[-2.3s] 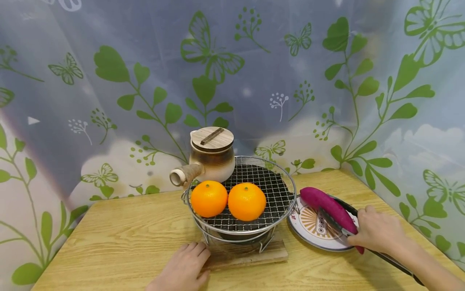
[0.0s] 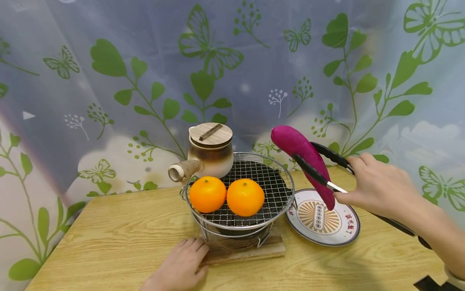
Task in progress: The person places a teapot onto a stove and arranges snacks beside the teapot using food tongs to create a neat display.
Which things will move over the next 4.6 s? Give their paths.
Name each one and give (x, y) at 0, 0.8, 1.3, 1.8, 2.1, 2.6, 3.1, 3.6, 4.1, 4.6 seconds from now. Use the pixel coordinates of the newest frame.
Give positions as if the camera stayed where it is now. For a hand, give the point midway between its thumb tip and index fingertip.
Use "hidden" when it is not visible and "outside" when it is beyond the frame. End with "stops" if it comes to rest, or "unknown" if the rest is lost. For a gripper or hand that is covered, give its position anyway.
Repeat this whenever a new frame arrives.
purple sweet potato: (309, 158) (285, 150) (279, 152) (273, 161) (270, 163) (267, 167) stops
black and steel food tongs: (354, 193) (330, 181) (325, 181) (318, 184) (315, 184) (307, 186) (302, 186) (299, 190) (303, 196) (317, 205)
right hand: (335, 179) (312, 165) (305, 170) (296, 173) (293, 176) (292, 180) (289, 181) (285, 182) (288, 187) (298, 194)

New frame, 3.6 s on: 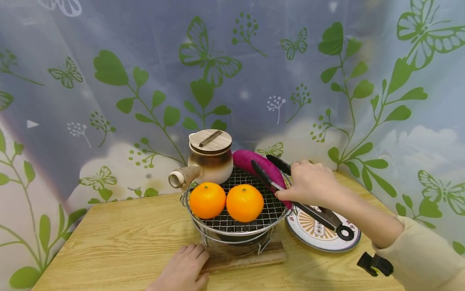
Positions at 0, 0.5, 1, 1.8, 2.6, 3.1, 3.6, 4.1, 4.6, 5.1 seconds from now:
black and steel food tongs: (299, 195) (303, 200) (316, 210) (330, 219) (352, 211) (361, 213) (364, 214) (366, 217) (369, 218) (371, 214)
right hand: (284, 187) (287, 192) (297, 198) (305, 200) (327, 189) (339, 194) (346, 199) (351, 208) (355, 212) (360, 209)

